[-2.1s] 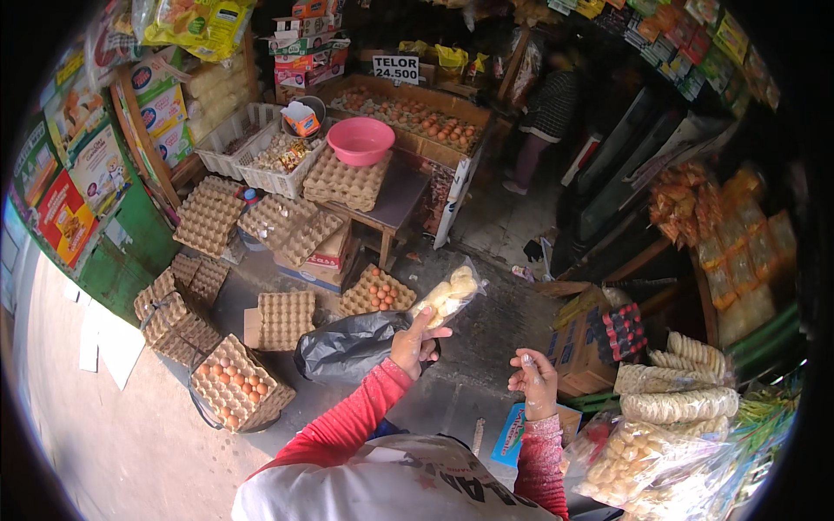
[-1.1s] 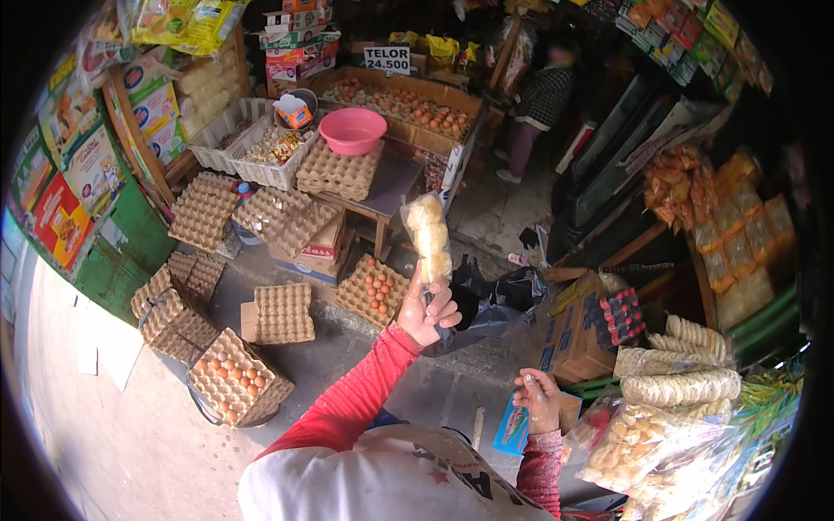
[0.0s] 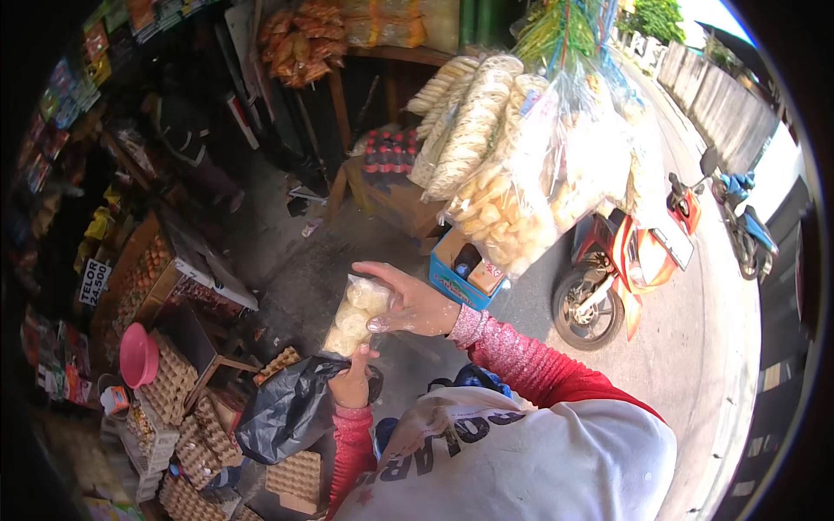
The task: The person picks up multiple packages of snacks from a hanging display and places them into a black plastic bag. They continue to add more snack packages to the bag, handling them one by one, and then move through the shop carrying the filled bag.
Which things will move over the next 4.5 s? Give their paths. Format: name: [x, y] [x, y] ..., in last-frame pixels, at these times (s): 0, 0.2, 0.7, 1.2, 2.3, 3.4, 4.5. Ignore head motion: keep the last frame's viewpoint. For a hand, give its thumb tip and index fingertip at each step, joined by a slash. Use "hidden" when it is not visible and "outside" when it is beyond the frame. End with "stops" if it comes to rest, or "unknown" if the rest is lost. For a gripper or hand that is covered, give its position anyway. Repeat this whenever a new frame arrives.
small clear packet of crackers: [356, 317] [478, 249] [616, 97] hidden hidden hidden hidden
black plastic bag: [287, 408] [336, 356] [512, 256] [509, 182] [451, 36] [527, 92] [369, 452]
large clear bag of cracker packets: [504, 215] [504, 215] [504, 215] [537, 186] [540, 197] [567, 289] [408, 300]
left hand: [363, 346]/[366, 341] [426, 319]/[425, 305] [480, 150]/[482, 150] [559, 67]/[550, 78] outside outside/[560, 1] [344, 370]/[351, 349]
right hand: [378, 318]/[365, 268] [501, 251]/[505, 213] [613, 112]/[617, 104] [592, 79]/[582, 72] [602, 68]/[587, 76] [629, 202]/[616, 200] [438, 104]/[418, 101]

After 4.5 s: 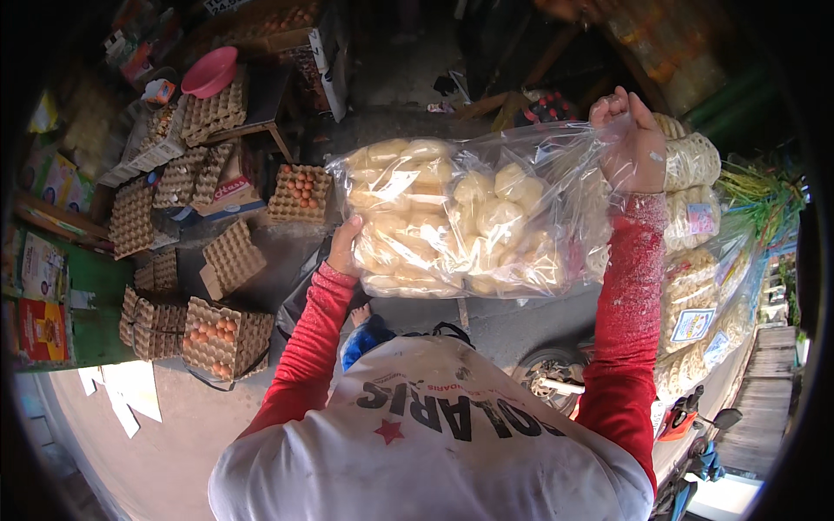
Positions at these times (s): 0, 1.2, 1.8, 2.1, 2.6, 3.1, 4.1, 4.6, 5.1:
black plastic bag: [300, 302] hidden hidden [212, 305] [208, 304] [213, 289] [221, 300] [225, 303] [237, 301]
large clear bag of cracker packets: [450, 219] [302, 267] [305, 278] [301, 279] [299, 285] [299, 285] [294, 282] stops
left hand: [349, 219]/[370, 209] [231, 263]/[255, 255] [225, 274]/[246, 269] [228, 277]/[251, 288] [236, 283]/[255, 301] [234, 284]/[252, 292] [244, 275]/[264, 290] [238, 272]/[264, 280] [246, 284]/[268, 287]
right hand: [633, 105]/[618, 86] [364, 294]/[332, 231] [348, 277]/[328, 252] [331, 271]/[313, 260] [311, 264]/[288, 223] [311, 266]/[289, 233] [300, 289]/[293, 265] [304, 297]/[291, 266] [297, 292]/[274, 270]

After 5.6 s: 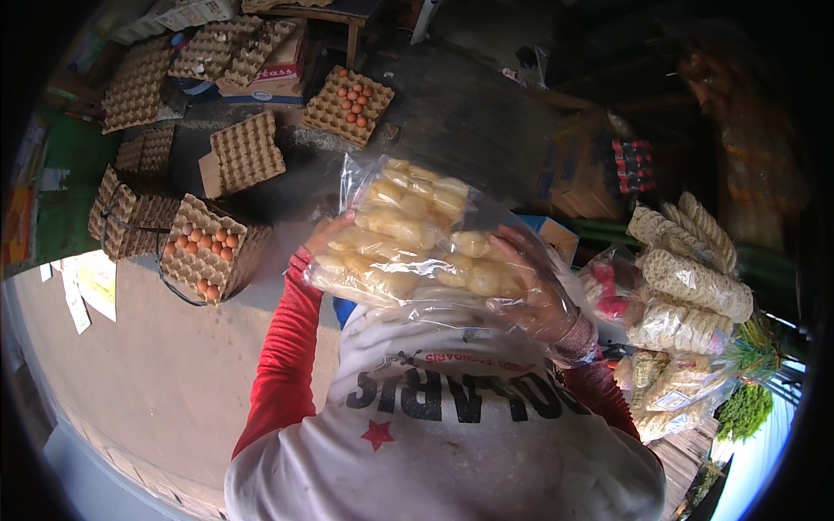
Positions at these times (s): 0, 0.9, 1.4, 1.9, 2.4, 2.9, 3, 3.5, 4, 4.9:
black plastic bag: [310, 212] [305, 222] [295, 220] [313, 202] [344, 211] [325, 157] [349, 119] outside outside outside
large clear bag of cracker packets: [417, 244] [409, 260] [402, 256] [427, 241] [470, 198] [524, 110] [540, 88] [570, 36] [562, 19] outside
left hand: [349, 214]/[363, 221] [344, 221]/[364, 217] [349, 215]/[362, 205] [349, 209]/[363, 190] [327, 189]/[333, 191] [421, 130]/[416, 134] [453, 112]/[437, 100] [533, 39]/[535, 37] [534, 30]/[537, 28] outside
right hand: [497, 298]/[500, 237] [498, 320]/[486, 265] [498, 303]/[481, 242] [568, 267]/[565, 257] [538, 176]/[530, 162] [551, 131]/[546, 122] [560, 113]/[555, 106] [596, 49]/[589, 44] [579, 21]/[577, 16] outside

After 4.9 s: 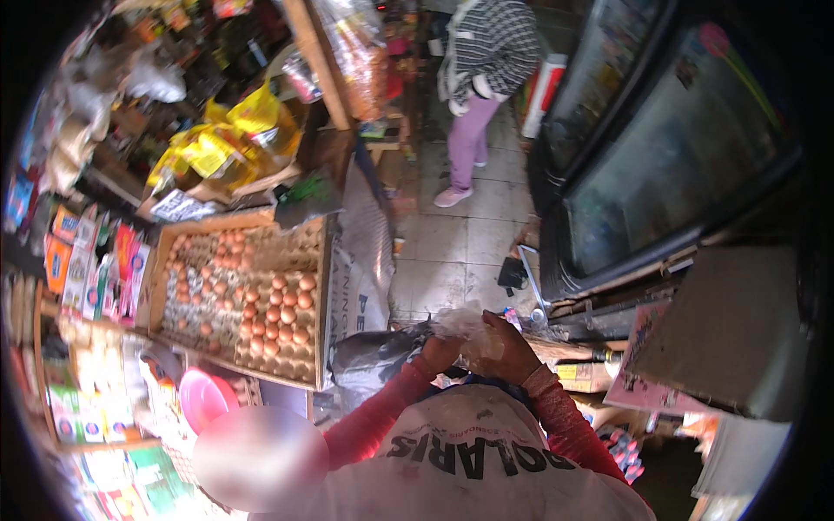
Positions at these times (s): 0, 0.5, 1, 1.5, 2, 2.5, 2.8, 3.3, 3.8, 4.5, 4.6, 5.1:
black plastic bag: [375, 356] [364, 356] [374, 368] [364, 378] [372, 352] [463, 288] [528, 279] [558, 295] [556, 204] [542, 109] [542, 103] [516, 100]
large clear bag of cracker packets: [464, 331] [449, 331] [243, 226] [263, 235] [254, 218] [254, 218] [254, 218] [254, 218] [254, 218] hidden hidden hidden
left hand: [466, 335]/[473, 323] [442, 341]/[443, 345] [394, 395]/[393, 397] [388, 391]/[386, 398] [428, 357]/[426, 347] [518, 326]/[511, 323] [564, 311]/[555, 315] [545, 260]/[552, 244] [538, 212]/[538, 209] [522, 110]/[514, 117] [514, 103]/[506, 110] [500, 84]/[494, 89]
right hand: [475, 363]/[483, 318] [458, 328]/[455, 313] [285, 165]/[294, 146] [279, 199]/[288, 194] [423, 306]/[424, 294] [498, 336]/[508, 317] [540, 338]/[544, 340] [566, 333]/[570, 337] [570, 203]/[571, 213] [556, 103]/[558, 102] [558, 98]/[559, 95] [556, 78]/[555, 80]

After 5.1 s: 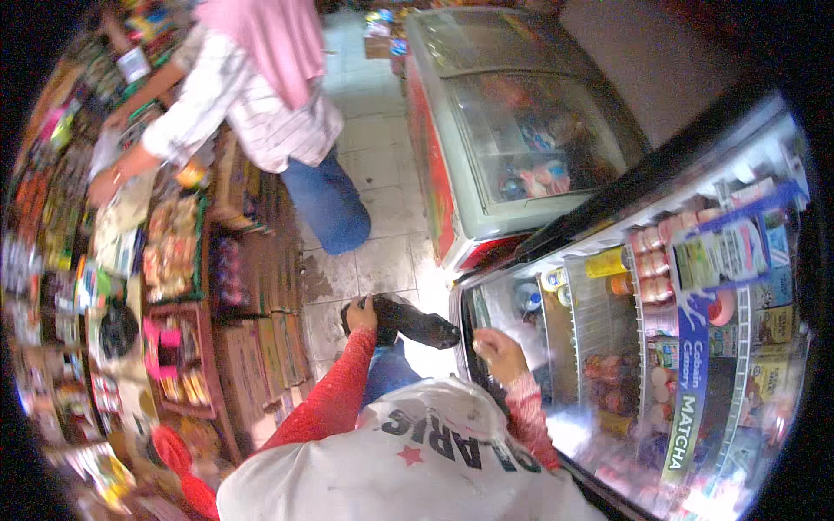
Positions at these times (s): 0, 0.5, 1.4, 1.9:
black plastic bag: [404, 322] [371, 254] [409, 222] [406, 210]
sliding glass freezer lid: [534, 135] [534, 135] [531, 123] [528, 110]
left hand: [369, 293]/[362, 296] [380, 241]/[375, 248] [400, 213]/[395, 219] [400, 201]/[394, 206]
right hand: [474, 344]/[476, 334] [466, 207]/[475, 189] [526, 205]/[560, 195] [524, 149]/[543, 142]

